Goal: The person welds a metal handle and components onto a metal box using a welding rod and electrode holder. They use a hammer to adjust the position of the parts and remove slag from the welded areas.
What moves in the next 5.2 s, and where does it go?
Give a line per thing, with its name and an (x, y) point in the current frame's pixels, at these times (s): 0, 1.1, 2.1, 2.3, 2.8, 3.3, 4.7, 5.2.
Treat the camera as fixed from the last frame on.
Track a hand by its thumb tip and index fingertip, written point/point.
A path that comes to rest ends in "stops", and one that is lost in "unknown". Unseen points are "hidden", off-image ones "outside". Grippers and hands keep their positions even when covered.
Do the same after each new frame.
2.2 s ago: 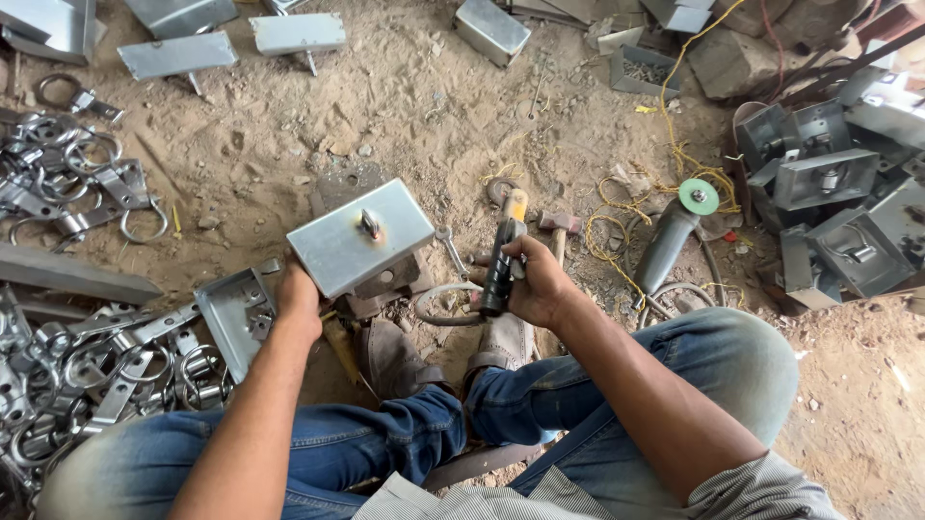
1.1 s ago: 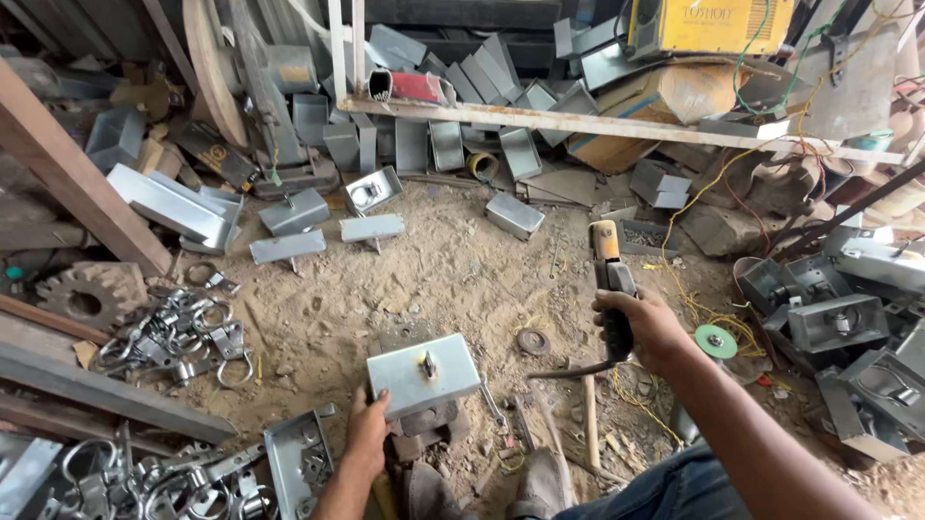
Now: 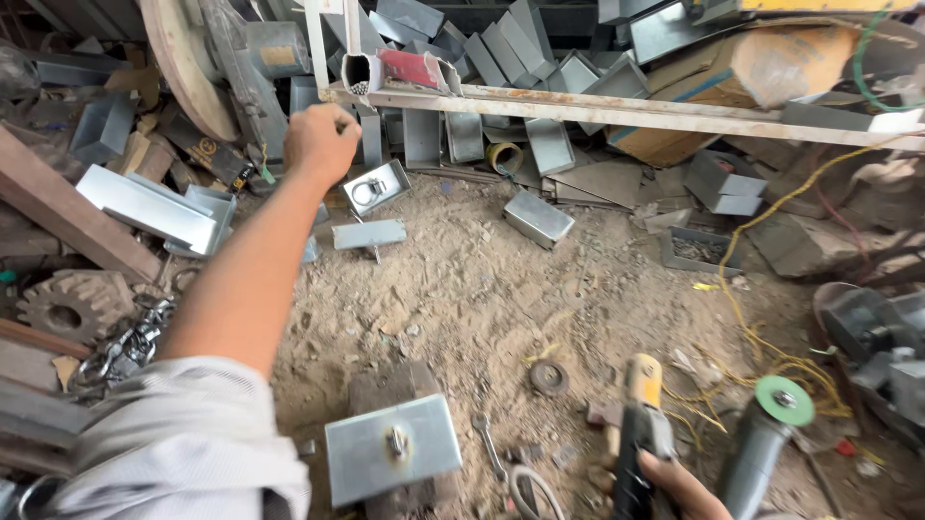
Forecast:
galvanized metal box with ring handle: (393, 449) (393, 449) (393, 449) (393, 449) (393, 449) (393, 449) (406, 405) (409, 405)
black and yellow electrode holder: (640, 438) (646, 431) (562, 470) (522, 511) outside (526, 502) (621, 465) (614, 471)
welding rod: hidden (361, 101) outside outside outside outside (474, 340) (470, 341)
left hand: (357, 131)/(355, 130) (330, 100)/(327, 110) outside outside/(374, 519) (373, 519)/(362, 509) (374, 507)/(360, 502) (322, 414)/(353, 422) (317, 410)/(353, 411)
right hand: (650, 441)/(618, 435) (651, 454)/(625, 453) (567, 517)/(542, 458) outside/(499, 500) outside/(496, 507) outside/(514, 509) (618, 459)/(603, 434) (614, 466)/(601, 440)

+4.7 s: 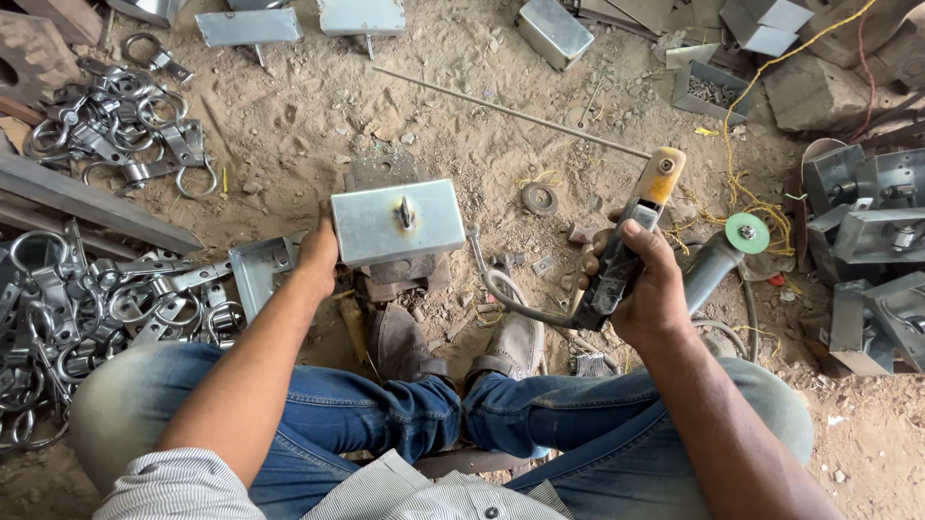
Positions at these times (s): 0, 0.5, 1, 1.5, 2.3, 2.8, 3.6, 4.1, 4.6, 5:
galvanized metal box with ring handle: (397, 221) (403, 218) (374, 175) (386, 178) (386, 179) (393, 179) stops
black and yellow electrode holder: (630, 238) (626, 239) (664, 242) (662, 366) (576, 388) (582, 391) (574, 398) (586, 409) (568, 418) (568, 413)
welding rod: (512, 113) (511, 110) (560, 106) (570, 213) (499, 262) (506, 261) (509, 277) (510, 264) (504, 290) (500, 282)
left hand: (322, 204)/(349, 223) (322, 193)/(354, 206) (315, 181)/(341, 213) (350, 208)/(354, 222) (354, 211)/(362, 226) (356, 217)/(364, 224) (367, 234)/(374, 232) (366, 240)/(372, 242) stops
right hand: (632, 229)/(617, 216) (630, 230)/(616, 218) (627, 253)/(654, 215) (611, 374)/(651, 345) (527, 408)/(564, 377) (534, 413)/(572, 372) (532, 414)/(570, 386) (535, 426)/(578, 387) (525, 431)/(572, 384) (523, 431)/(562, 392)

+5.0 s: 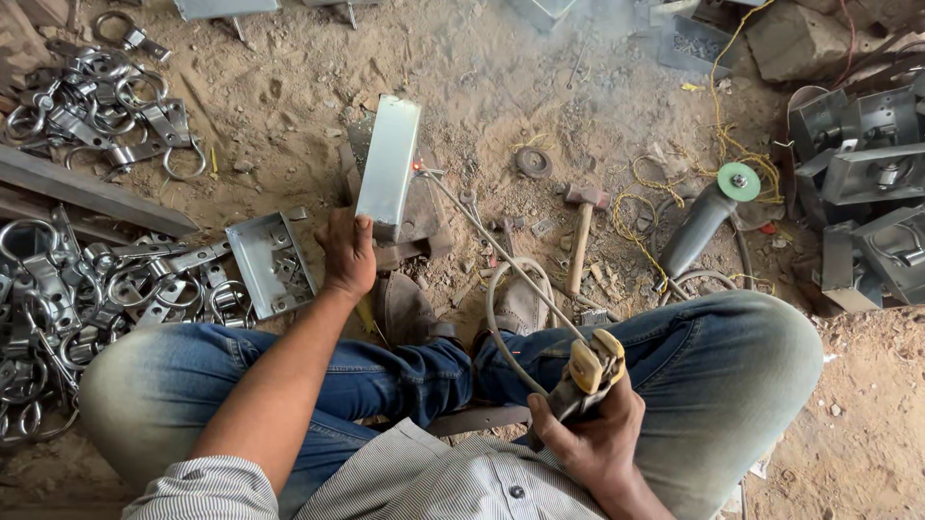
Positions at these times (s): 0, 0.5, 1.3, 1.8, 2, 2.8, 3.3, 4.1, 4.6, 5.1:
black and yellow electrode holder: (581, 380) (584, 384) (586, 385) (584, 378) (584, 378) (585, 376) (582, 377) (580, 376) (594, 380) (666, 329)
welding rod: (506, 256) (524, 272) (509, 253) (507, 254) (508, 254) (504, 253) (505, 259) (500, 254) (539, 268) (662, 236)
right hand: (537, 400)/(574, 360) (536, 400)/(575, 365) (536, 400)/(572, 369) (537, 399)/(569, 371) (538, 400)/(570, 369) (536, 397)/(571, 368) (535, 393)/(569, 368) (531, 397)/(563, 369) (543, 395)/(579, 366) (607, 340)/(647, 313)

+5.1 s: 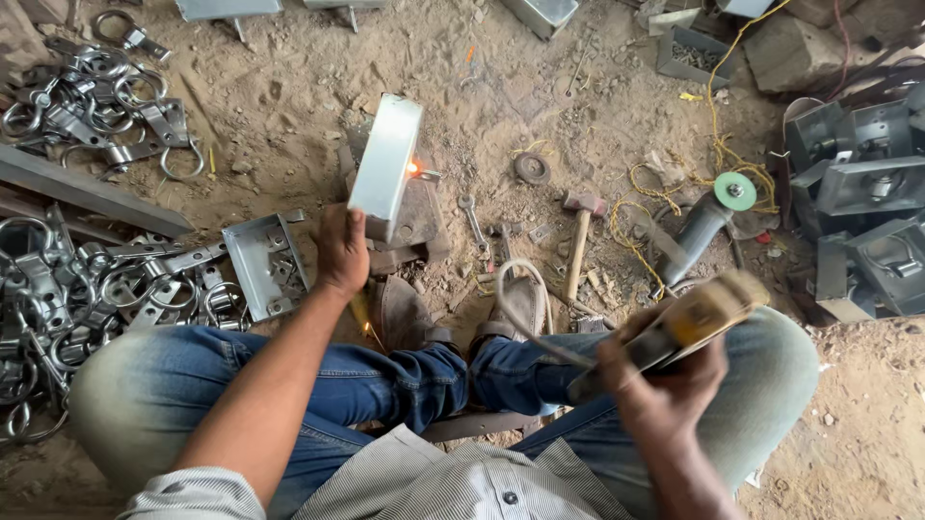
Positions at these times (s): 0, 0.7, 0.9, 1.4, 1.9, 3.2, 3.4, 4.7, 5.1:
galvanized metal box with ring handle: (386, 165) (387, 174) (383, 175) (386, 175) (393, 174) (425, 141) (395, 141) (395, 171) (396, 164)
black and yellow electrode holder: (668, 337) (657, 266) (653, 269) (654, 265) (643, 263) (637, 257) (639, 252) (510, 139) (499, 138)
welding rod: (665, 243) (582, 131) (576, 135) (586, 143) (572, 138) (569, 127) (567, 128) (520, 80) (508, 78)
left hand: (354, 212)/(360, 215) (296, 150)/(337, 162) (304, 156)/(343, 165) (312, 165)/(343, 169) (311, 156)/(342, 168) (419, 166)/(423, 149) (418, 185)/(411, 167) (428, 196)/(408, 184) (408, 170)/(398, 172)
right hand: (608, 346)/(648, 320) (611, 278)/(644, 253) (608, 281)/(643, 254) (608, 277)/(639, 252) (603, 273)/(634, 251) (597, 268)/(629, 254) (596, 268)/(628, 252) (437, 178)/(524, 147) (436, 173)/(508, 151)

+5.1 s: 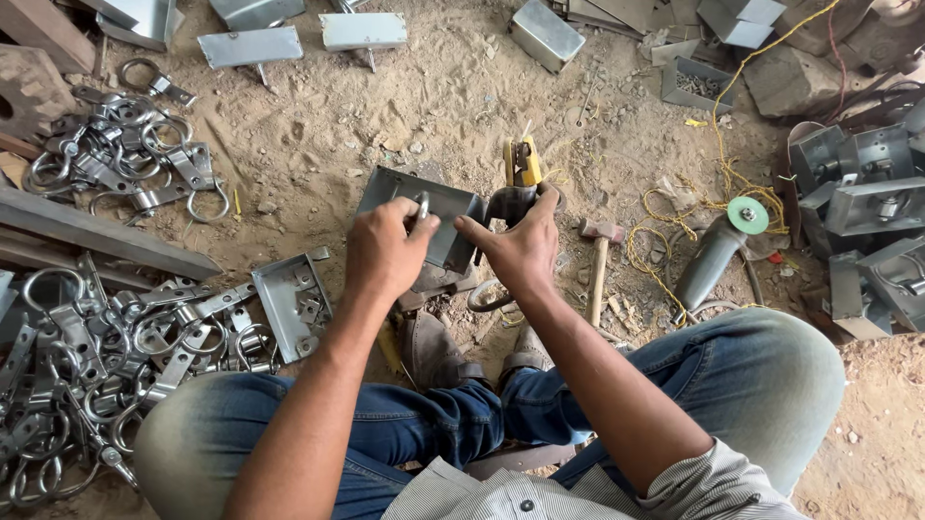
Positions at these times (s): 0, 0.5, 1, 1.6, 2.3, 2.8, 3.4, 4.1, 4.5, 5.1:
galvanized metal box with ring handle: (419, 217) (416, 220) (415, 223) (415, 228) (413, 209) (402, 198) (397, 194) (390, 221) (408, 235) (417, 247)
black and yellow electrode holder: (517, 188) (516, 192) (514, 197) (514, 207) (556, 202) (557, 197) (581, 232) (582, 259) stops
welding rod: (525, 133) (525, 141) (521, 143) (522, 160) (554, 156) (571, 154) (584, 164) (587, 192) stops
small steel wrench: (504, 237) (504, 237) (504, 237) (504, 237) (504, 237) (504, 237) (504, 237) (504, 237) (496, 232) (483, 224)
left hand: (431, 222)/(420, 224) (365, 194)/(338, 174) (373, 200)/(353, 194) (349, 204)/(344, 208) (367, 187)/(350, 187) (369, 186)/(341, 202) (362, 178)/(343, 196) (357, 193)/(331, 200) (366, 211)/(344, 230) (375, 221)/(347, 240)
right hand: (458, 224)/(526, 199) (456, 225)/(524, 203) (451, 236)/(518, 209) (449, 239)/(527, 216) (487, 218)/(557, 208) (533, 226)/(560, 192) (577, 245)/(571, 215) (533, 233)/(535, 216) (483, 239)/(492, 217) (481, 247)/(489, 231)

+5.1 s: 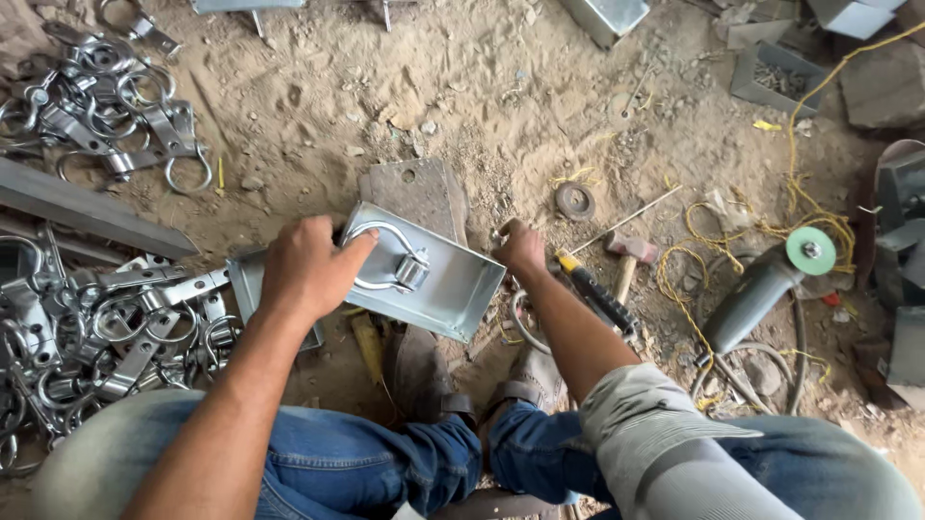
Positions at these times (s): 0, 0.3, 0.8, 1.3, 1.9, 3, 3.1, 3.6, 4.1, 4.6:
galvanized metal box with ring handle: (419, 270) (419, 263) (417, 255) (416, 263) (407, 264) (421, 262) (419, 262) (414, 260) stops
small steel wrench: (502, 240) (554, 193) (446, 312) (421, 309) (390, 264) (430, 308) (428, 302) (400, 317) (404, 310) (424, 302)
left hand: (374, 235)/(340, 249) (369, 225)/(339, 235) (365, 226)/(349, 250) (372, 228)/(350, 253) (367, 233)/(351, 255) (357, 230)/(343, 255) (358, 229)/(344, 256) (355, 226)/(340, 255) stops
right hand: (495, 249)/(507, 232) (559, 180)/(558, 175) (472, 272)/(473, 262) (451, 272)/(458, 258) (402, 226)/(418, 238) (480, 257)/(476, 254) (481, 255)/(477, 252) (452, 270)/(450, 267) (456, 266)/(449, 260) (470, 266)/(459, 260)

